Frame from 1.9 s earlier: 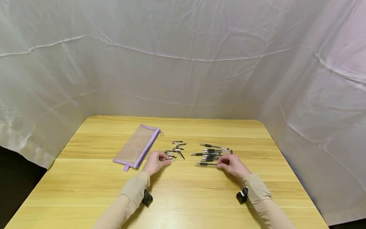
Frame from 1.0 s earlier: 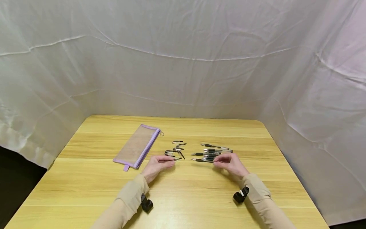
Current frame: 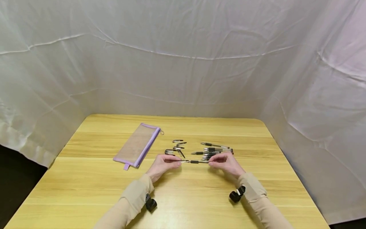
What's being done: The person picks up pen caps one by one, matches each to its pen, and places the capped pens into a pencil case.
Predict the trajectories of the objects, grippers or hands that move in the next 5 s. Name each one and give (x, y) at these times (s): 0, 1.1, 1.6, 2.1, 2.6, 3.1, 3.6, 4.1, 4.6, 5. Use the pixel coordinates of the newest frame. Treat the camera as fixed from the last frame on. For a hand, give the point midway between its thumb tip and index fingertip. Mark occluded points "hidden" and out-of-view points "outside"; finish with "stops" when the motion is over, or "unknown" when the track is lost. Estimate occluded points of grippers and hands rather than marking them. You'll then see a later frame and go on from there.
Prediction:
clear pen with black grip: (203, 162) (198, 164) (197, 165) (197, 165) (195, 165) (193, 165) (192, 170) (192, 176) stops
clear pen cap with black clip: (182, 161) (180, 165) (180, 166) (180, 166) (178, 165) (176, 165) (175, 171) (175, 176) stops
left hand: (182, 162) (181, 165) (180, 167) (180, 166) (179, 166) (176, 167) (176, 173) (175, 177) stops
right hand: (210, 163) (205, 166) (205, 165) (204, 165) (203, 165) (204, 165) (208, 171) (207, 177) stops

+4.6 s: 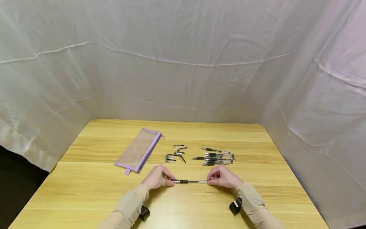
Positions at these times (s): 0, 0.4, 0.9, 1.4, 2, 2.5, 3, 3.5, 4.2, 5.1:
left hand: (176, 183) (176, 183) (174, 176) (172, 174) (172, 176) (172, 177) (172, 178) (171, 177) (170, 176) (167, 170)
right hand: (208, 183) (208, 183) (217, 170) (228, 163) (228, 163) (227, 163) (226, 165) (225, 165) (223, 166) (218, 163)

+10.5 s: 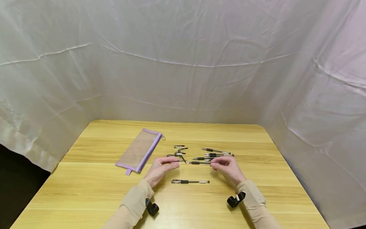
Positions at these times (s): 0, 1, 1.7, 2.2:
clear pen with black grip: (205, 163) (201, 164) (199, 164) (197, 164)
right hand: (212, 164) (209, 165) (206, 166) (205, 165)

